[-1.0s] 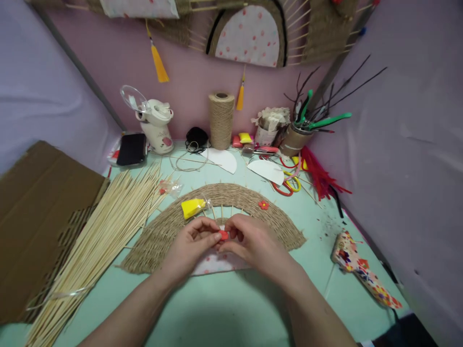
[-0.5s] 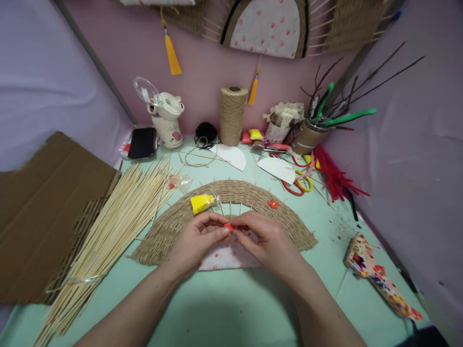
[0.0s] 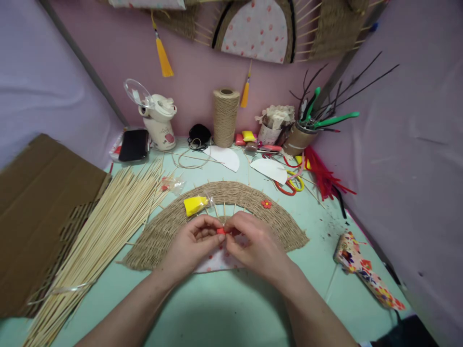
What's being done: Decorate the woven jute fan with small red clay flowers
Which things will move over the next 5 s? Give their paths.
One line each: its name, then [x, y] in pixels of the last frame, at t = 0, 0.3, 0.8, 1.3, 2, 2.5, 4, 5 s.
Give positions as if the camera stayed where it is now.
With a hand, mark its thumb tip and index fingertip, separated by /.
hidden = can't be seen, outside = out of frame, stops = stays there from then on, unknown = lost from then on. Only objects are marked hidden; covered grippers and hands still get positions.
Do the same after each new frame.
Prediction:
red clay lump: [221, 231] [223, 237] [219, 242] hidden hidden hidden hidden hidden
small red clay petal: hidden hidden [239, 222] [229, 224] hidden hidden hidden [201, 231]
left hand: [226, 234]/[221, 228] [225, 239]/[224, 235] [227, 245]/[226, 246] [225, 241]/[235, 236] [204, 197]/[228, 198] [183, 201]/[211, 197] [172, 201]/[212, 189] [175, 202]/[212, 191]
right hand: [228, 234]/[225, 237] [235, 236]/[234, 239] [238, 218]/[236, 217] [228, 226]/[228, 223] [215, 238]/[208, 238] [204, 250]/[194, 232] [201, 261]/[193, 231] [201, 266]/[195, 231]

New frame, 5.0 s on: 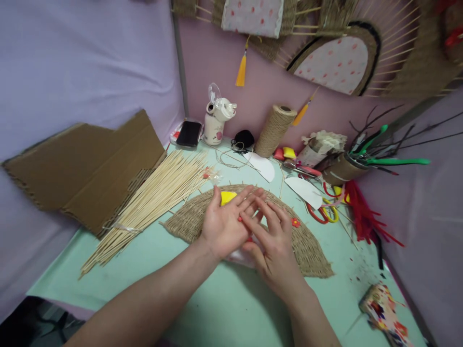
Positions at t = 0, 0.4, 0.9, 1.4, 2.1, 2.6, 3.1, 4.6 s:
small red clay petal: [240, 219] [239, 220] [238, 221] [237, 222] [260, 224] hidden hidden hidden
right hand: [238, 247]/[236, 217] [236, 250]/[235, 216] [251, 246]/[241, 216] [237, 249]/[234, 218] [268, 222]/[262, 221] [291, 208]/[285, 208] [284, 207]/[277, 210] [283, 207]/[277, 210]

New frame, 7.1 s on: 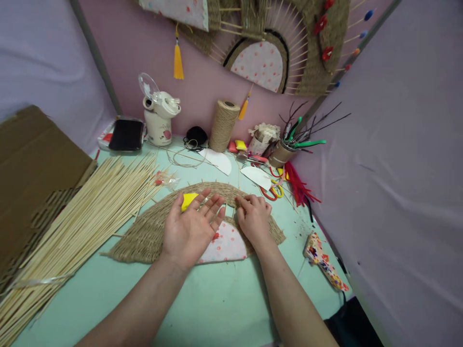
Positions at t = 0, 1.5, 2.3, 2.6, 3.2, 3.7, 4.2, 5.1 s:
red clay lump: [216, 236] [216, 236] [223, 223] [225, 220] [225, 225] [217, 241] [217, 247] [217, 247]
small red clay petal: hidden hidden hidden hidden hidden [245, 216] [238, 223] [207, 233]
left hand: [186, 192]/[207, 190] [186, 192]/[205, 190] [226, 226]/[227, 226] [229, 224]/[229, 221] [231, 226]/[229, 225] [219, 239]/[219, 244] [225, 226]/[227, 228] [190, 194]/[214, 194]
right hand: [242, 206]/[236, 199] [240, 206]/[234, 200] [251, 209]/[244, 203] [232, 226]/[226, 216] [233, 225]/[230, 227] [246, 217]/[242, 212] [232, 225]/[233, 225] [210, 241]/[199, 226]

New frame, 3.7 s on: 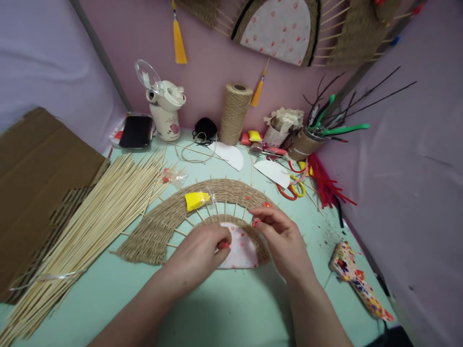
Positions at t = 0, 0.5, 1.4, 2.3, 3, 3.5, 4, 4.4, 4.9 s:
small red clay petal: [255, 222] [245, 231] [210, 241] [234, 230] [225, 220] [218, 212] [211, 213] [212, 218] [213, 225]
left hand: [225, 245]/[225, 251] [232, 232]/[234, 234] [191, 196]/[220, 194] [239, 227]/[233, 233] [230, 219]/[223, 218] [223, 213]/[219, 209] [213, 211]/[217, 209] [219, 211]/[225, 217] [199, 199]/[226, 196]
right hand: [256, 223]/[252, 216] [238, 234]/[239, 234] [213, 250]/[200, 233] [239, 232]/[233, 229] [237, 243]/[235, 247] [229, 251]/[226, 256] [231, 244]/[232, 244] [241, 236]/[238, 241] [232, 245]/[227, 222]

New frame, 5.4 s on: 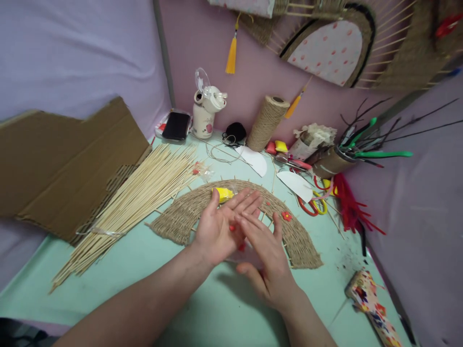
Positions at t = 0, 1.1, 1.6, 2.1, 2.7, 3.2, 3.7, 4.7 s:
small red clay petal: [232, 227] hidden hidden hidden hidden [236, 230] [286, 216] hidden
left hand: [220, 188]/[251, 189] [217, 185]/[245, 185] [216, 185]/[247, 186] [216, 186]/[246, 185] [217, 187]/[248, 188] [222, 188]/[255, 190] [218, 185]/[245, 186] [223, 190]/[238, 189]
right hand: [236, 268]/[239, 221] [228, 271]/[230, 220] [232, 277]/[226, 227] [232, 274]/[228, 223] [233, 269]/[229, 224] [249, 234]/[242, 225] [286, 220]/[281, 214] [268, 201]/[265, 203]

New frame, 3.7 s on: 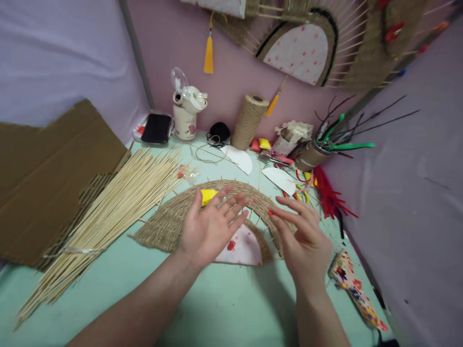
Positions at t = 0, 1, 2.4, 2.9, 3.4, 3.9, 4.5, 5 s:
red clay lump: [231, 246] [231, 246] [231, 246] [231, 246] [231, 246] [231, 246] [232, 243] [236, 222]
small red clay petal: [271, 212] hidden [254, 199] [254, 199] [254, 199] [254, 199] [258, 202] [258, 202]
left hand: [203, 187]/[230, 186] [209, 192]/[223, 190] [210, 192]/[222, 191] [211, 193]/[222, 191] [210, 193]/[222, 191] [211, 192]/[221, 190] [238, 242]/[236, 235] [240, 228]/[243, 226]
right hand: [271, 215]/[266, 211] [255, 198]/[252, 200] [254, 209]/[253, 200] [252, 208]/[251, 200] [257, 207]/[256, 197] [254, 208]/[253, 200] [270, 211]/[266, 201] [250, 224]/[244, 219]

